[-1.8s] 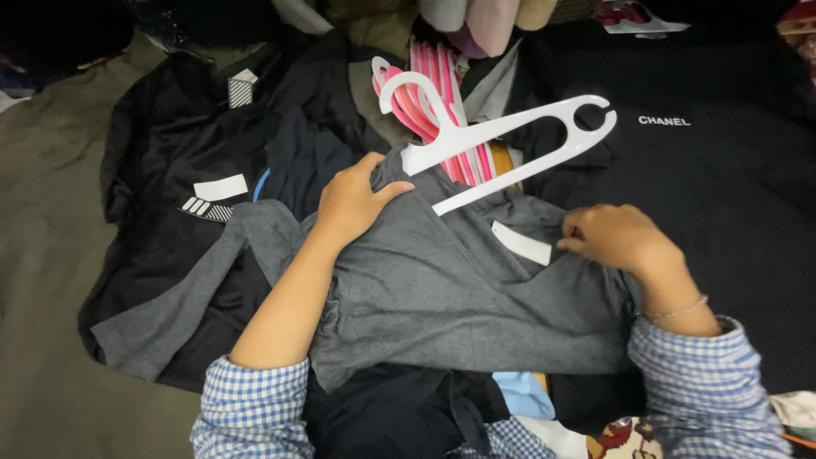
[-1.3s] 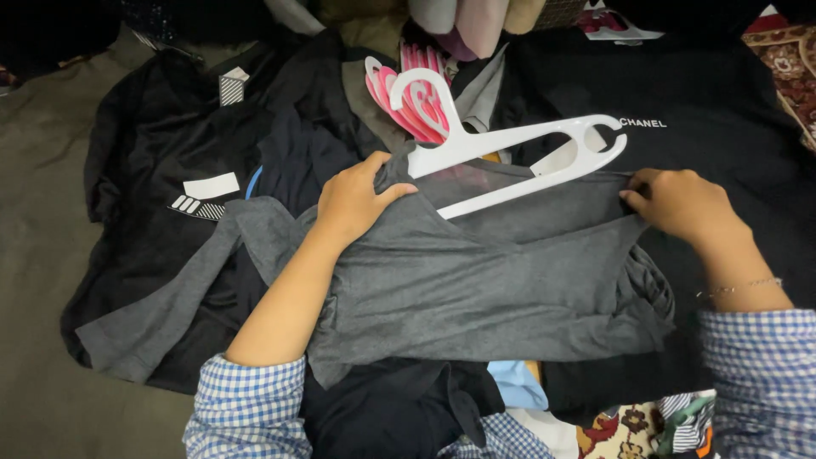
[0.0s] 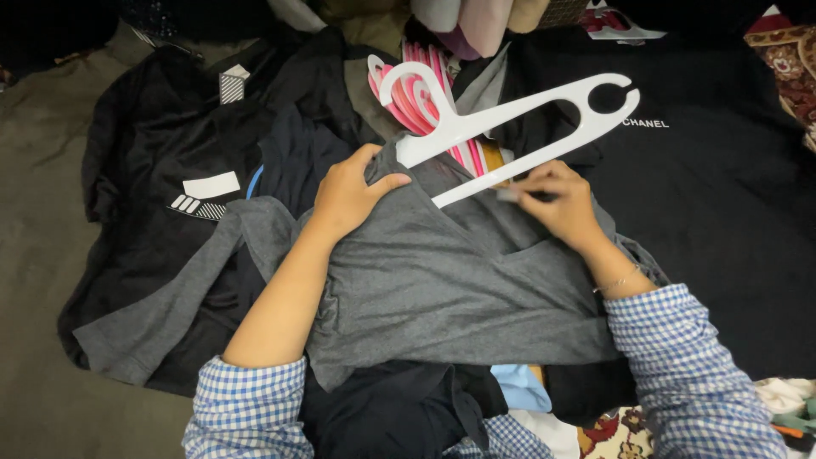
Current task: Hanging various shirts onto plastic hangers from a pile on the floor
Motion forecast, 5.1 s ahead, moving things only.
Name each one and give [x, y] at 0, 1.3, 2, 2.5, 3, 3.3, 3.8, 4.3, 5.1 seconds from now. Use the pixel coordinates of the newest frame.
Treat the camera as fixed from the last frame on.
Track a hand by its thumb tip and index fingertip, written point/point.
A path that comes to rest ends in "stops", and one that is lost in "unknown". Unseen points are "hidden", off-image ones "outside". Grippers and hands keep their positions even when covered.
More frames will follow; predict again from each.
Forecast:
gray long-sleeve V-neck shirt: [446, 291] [468, 301] [472, 306] [470, 305] [465, 305] [464, 305] [468, 312] [488, 297] [539, 236]
white plastic hanger: [469, 134] [482, 184] [486, 197] [488, 200] [488, 197] [487, 198] [484, 205] [520, 172] [643, 67]
left hand: [407, 176]/[388, 157] [422, 203]/[409, 172] [428, 209]/[424, 180] [432, 214]/[426, 182] [439, 215]/[429, 187] [441, 213]/[429, 188] [428, 196]/[409, 196] [421, 198]/[412, 160] [486, 98]/[477, 87]
right hand: [512, 195]/[516, 188] [618, 212]/[611, 180] [632, 196]/[613, 161] [599, 216]/[587, 167] [516, 214]/[523, 181] [516, 236]/[527, 173] [520, 271]/[519, 197] [564, 235]/[572, 161] [686, 224]/[671, 227]

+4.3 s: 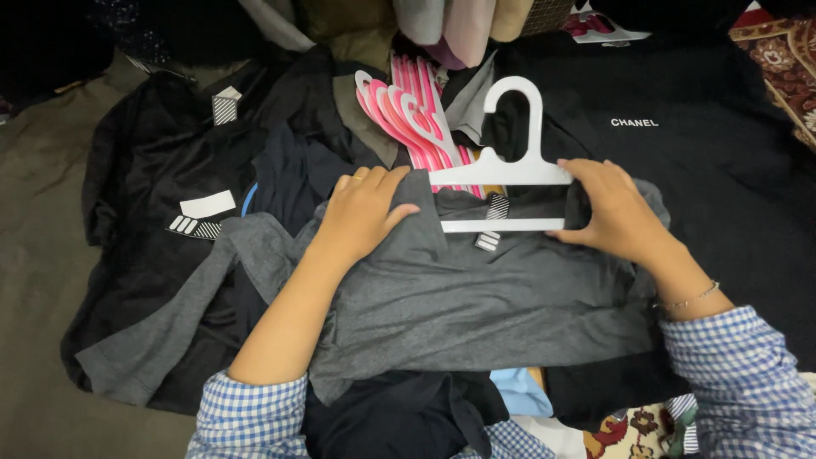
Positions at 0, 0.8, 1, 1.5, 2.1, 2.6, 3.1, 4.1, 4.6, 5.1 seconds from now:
gray long-sleeve V-neck shirt: [485, 303] [535, 240] [561, 229] [650, 239] [632, 225] [628, 180] [619, 188] [616, 183] [628, 183] [636, 184]
white plastic hanger: [507, 179] [592, 73] [629, 64] [669, 51] [620, 68] [637, 4] [610, 28] [609, 43] stops
left hand: [413, 208]/[403, 171] [473, 108]/[463, 97] [515, 95]/[505, 86] [560, 83]/[550, 79] [550, 87]/[542, 79] [559, 30]/[558, 22] [543, 29]/[549, 18] [483, 137]/[452, 138] [465, 168]/[491, 133] [445, 213]/[472, 162]
right hand: [558, 238]/[561, 164] [682, 222]/[667, 225] [656, 280]/[637, 250] outside [797, 216]/[811, 189] [789, 217]/[795, 191] [767, 221]/[776, 196] [784, 228]/[777, 231] outside [800, 219]/[811, 226]

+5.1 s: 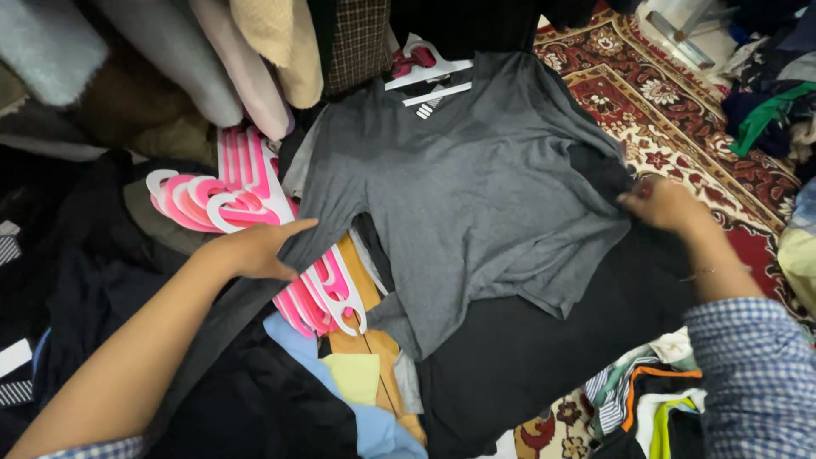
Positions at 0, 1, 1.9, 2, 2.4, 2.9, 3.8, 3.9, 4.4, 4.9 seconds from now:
gray long-sleeve V-neck shirt: [472, 204] [475, 191] [516, 229] [515, 233] [508, 226] [507, 225] [520, 254] [515, 252] [504, 241] [498, 219]
left hand: [293, 281]/[314, 221] [471, 302]/[451, 300] [460, 314]/[461, 315] [491, 363]/[501, 360] [494, 325]/[500, 324] [536, 360]/[535, 365] [523, 454]/[512, 434] outside/[494, 436] [529, 260]/[521, 225] [532, 262]/[520, 227]
right hand: [619, 199]/[632, 201] [607, 248]/[604, 250] [738, 254]/[736, 250] [737, 257]/[737, 252] [735, 253]/[739, 260] [721, 256]/[720, 258] [738, 251]/[747, 272] [710, 283]/[728, 284] [602, 185]/[596, 174] [558, 150]/[556, 133]

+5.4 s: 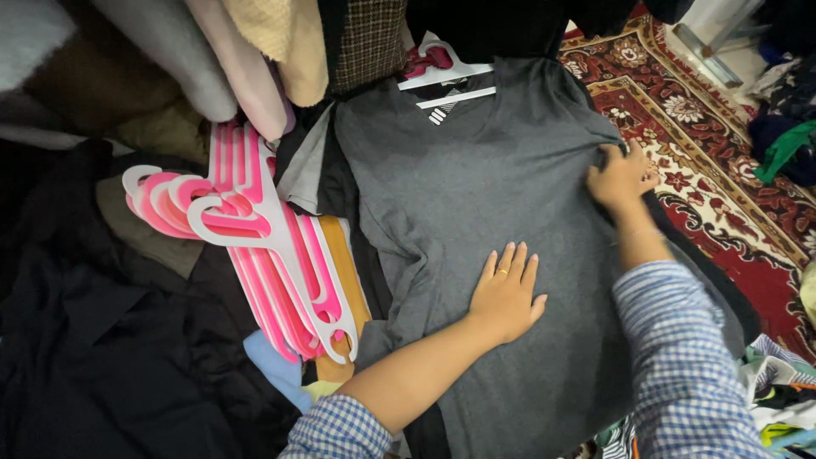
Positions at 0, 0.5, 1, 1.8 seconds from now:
gray long-sleeve V-neck shirt: [516, 236] [520, 256] [520, 256] [510, 256]
left hand: [543, 300]/[533, 259] [547, 310]/[543, 267] [479, 273]/[453, 224] [435, 302]/[436, 280]
right hand: [591, 170]/[601, 149] [502, 191]/[517, 170] [592, 201]/[615, 184] [505, 216]/[518, 192]

